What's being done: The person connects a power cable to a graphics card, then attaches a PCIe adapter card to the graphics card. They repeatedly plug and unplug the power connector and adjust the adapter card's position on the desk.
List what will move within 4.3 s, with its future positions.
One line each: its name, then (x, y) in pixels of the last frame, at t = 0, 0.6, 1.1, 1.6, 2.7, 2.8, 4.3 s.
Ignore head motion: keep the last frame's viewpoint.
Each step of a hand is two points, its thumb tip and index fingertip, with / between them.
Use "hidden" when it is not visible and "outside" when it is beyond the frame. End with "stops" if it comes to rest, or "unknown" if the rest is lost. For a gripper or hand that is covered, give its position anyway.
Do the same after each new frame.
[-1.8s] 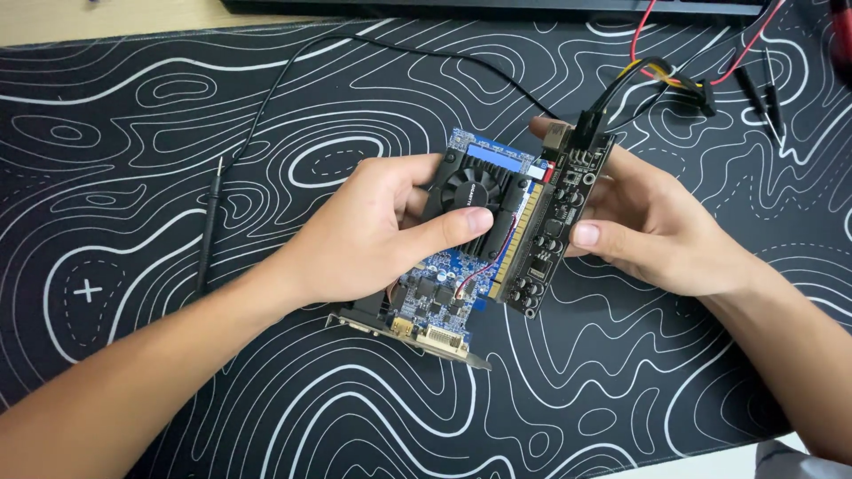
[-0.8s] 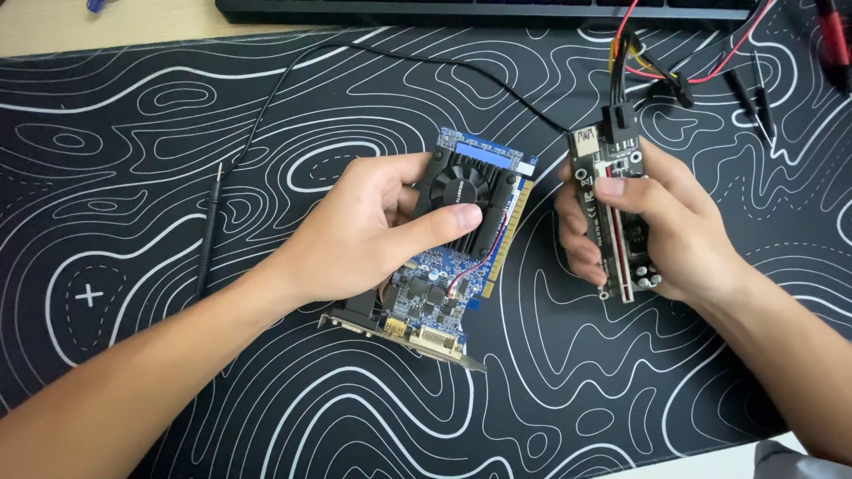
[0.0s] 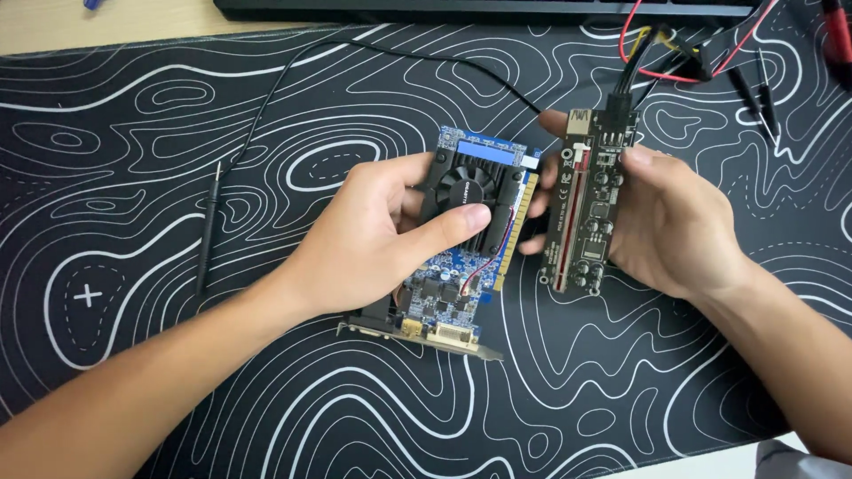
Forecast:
black PCIe riser adapter board: (586, 204) (604, 224) (575, 247) (572, 222) (559, 226) (559, 227) (548, 223)
black and yellow power adapter cable: (647, 40) (671, 55) (646, 77) (638, 57) (615, 61) (615, 62) (620, 52)
left hand: (483, 219)/(496, 196) (487, 226)/(498, 207) (479, 215)/(493, 196) (484, 224)/(498, 201) (490, 229)/(503, 205) (489, 228)/(501, 206) (487, 224)/(480, 205)
right hand: (624, 153)/(541, 122) (639, 195)/(570, 158) (629, 256)/(539, 158) (593, 231)/(547, 147) (571, 240)/(535, 146) (569, 239)/(536, 146) (552, 243)/(531, 140)

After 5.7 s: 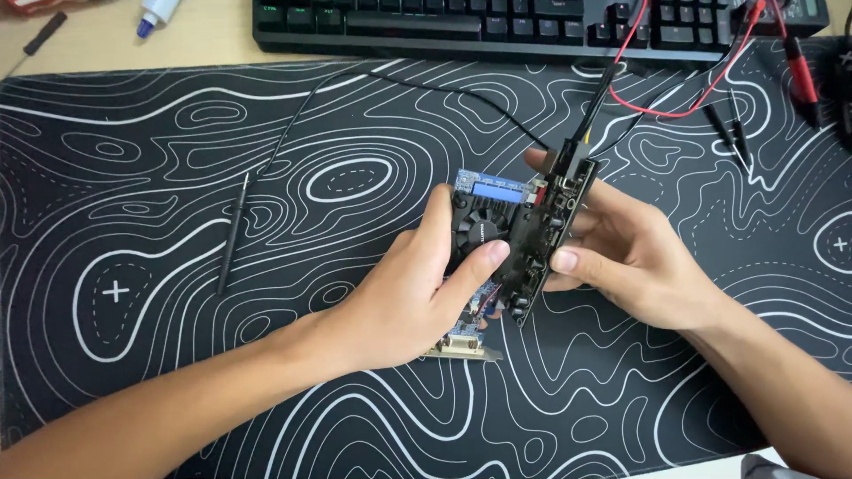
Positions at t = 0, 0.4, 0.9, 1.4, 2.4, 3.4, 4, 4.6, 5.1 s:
blue graphics card with black fan: (477, 261) (479, 265) (482, 278) (484, 299) (478, 289) (464, 246) (504, 200) (461, 278) (346, 285)
black PCIe riser adapter board: (550, 239) (554, 242) (561, 255) (566, 253) (548, 237) (546, 211) (604, 212) (555, 250) (442, 263)
black and yellow power adapter cable: (603, 87) (606, 95) (615, 100) (587, 73) (563, 71) (590, 55) (764, 112) (673, 121) (584, 198)
left hand: (499, 245)/(480, 232) (502, 250)/(486, 236) (508, 253)/(515, 223) (507, 243)/(533, 222) (497, 230)/(526, 218) (494, 220)/(499, 188) (396, 188)/(470, 184) (483, 268)/(540, 223) (443, 251)/(423, 266)
right hand: (554, 259)/(533, 159) (556, 264)/(533, 172) (569, 270)/(539, 200) (578, 242)/(547, 185) (565, 227)/(533, 185) (556, 237)/(516, 182) (564, 251)/(555, 200) (522, 308)/(523, 236) (564, 302)/(555, 289)

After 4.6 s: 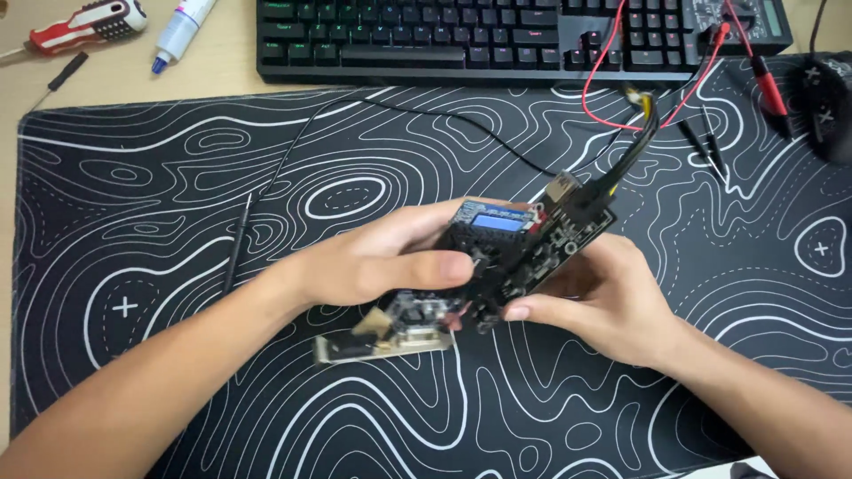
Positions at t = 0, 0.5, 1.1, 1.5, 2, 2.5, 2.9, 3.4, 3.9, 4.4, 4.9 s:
blue graphics card with black fan: (450, 282) (344, 292) (313, 284) (300, 258) (297, 261) (289, 259) (294, 255) (290, 263) (290, 261) (311, 238) (313, 243)
black PCIe riser adapter board: (543, 258) (434, 270) (397, 265) (394, 257) (391, 258) (383, 264) (387, 251) (385, 265) (386, 261) (397, 232) (404, 229)
black and yellow power adapter cable: (644, 136) (562, 206) (550, 274) (554, 280) (548, 292) (542, 301) (543, 299) (547, 299) (550, 297) (558, 260) (558, 254)
left hand: (467, 270)/(525, 231) (433, 258)/(417, 275) (415, 288)/(393, 274) (401, 261)/(405, 273) (391, 268)/(403, 278) (383, 270)/(391, 289) (382, 254)/(406, 269) (384, 270)/(395, 287) (375, 260)/(396, 281) (386, 199)/(423, 231) (394, 190)/(422, 223)
right hand: (514, 315)/(513, 246) (549, 305)/(541, 293) (474, 275)/(498, 299) (471, 261)/(490, 293) (469, 267)/(486, 301) (465, 279)/(471, 314) (471, 255)/(478, 294) (468, 277)/(475, 311) (476, 268)/(474, 301) (497, 214)/(487, 245) (502, 198)/(488, 202)

